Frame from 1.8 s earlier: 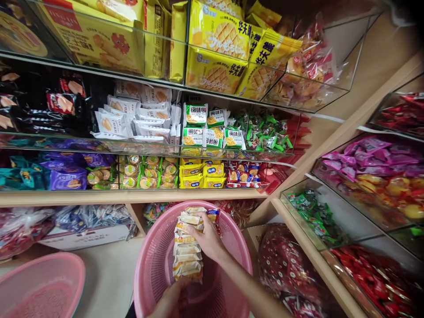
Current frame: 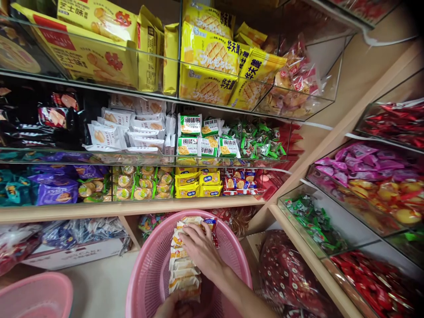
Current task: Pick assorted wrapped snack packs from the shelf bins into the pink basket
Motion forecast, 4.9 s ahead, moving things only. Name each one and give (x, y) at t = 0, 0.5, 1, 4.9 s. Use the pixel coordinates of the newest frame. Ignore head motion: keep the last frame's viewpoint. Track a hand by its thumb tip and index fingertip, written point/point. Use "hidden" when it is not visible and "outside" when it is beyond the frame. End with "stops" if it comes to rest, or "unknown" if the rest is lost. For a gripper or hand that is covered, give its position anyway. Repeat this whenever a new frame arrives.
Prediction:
right hand: (184, 243)/(179, 236) (203, 204)/(200, 194) (212, 183)/(205, 173) (224, 227)/(224, 221)

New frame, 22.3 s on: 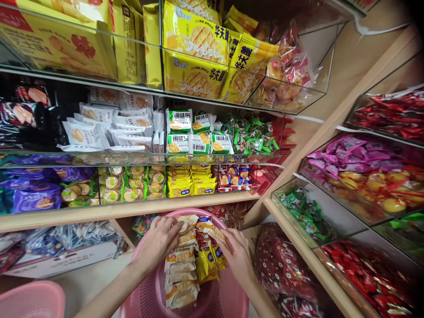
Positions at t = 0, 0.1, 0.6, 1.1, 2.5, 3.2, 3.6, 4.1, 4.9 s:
left hand: (177, 235)/(183, 226) (181, 234)/(187, 228) (187, 231)/(191, 229) (186, 234)/(191, 225) (165, 252)/(163, 238) (151, 255)/(148, 238) (143, 262)/(142, 244) stops
right hand: (221, 241)/(219, 231) (221, 241)/(220, 231) (219, 240)/(218, 230) (207, 229)/(206, 220) (186, 266)/(183, 251) (208, 215)/(205, 206) (216, 186)/(210, 179) (203, 171)/(197, 165) (204, 173)/(198, 166)

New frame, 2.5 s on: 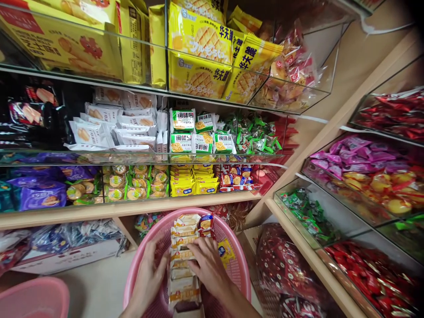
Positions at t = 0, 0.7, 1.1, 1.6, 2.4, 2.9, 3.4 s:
yellow snack pack with blue logo: hidden (207, 187) (207, 187) hidden hidden (208, 185) (238, 261)
left hand: (169, 250)/(166, 237) (154, 253)/(152, 236) (147, 259)/(145, 242) (148, 259)/(147, 243) (148, 260)/(147, 243) (150, 259)/(149, 244) (190, 256)/(195, 240)
right hand: (189, 264)/(186, 249) (211, 214)/(208, 205) (218, 185)/(213, 178) (205, 171)/(200, 165) (206, 173)/(201, 166) (218, 194)/(215, 185) (240, 266)/(240, 260)

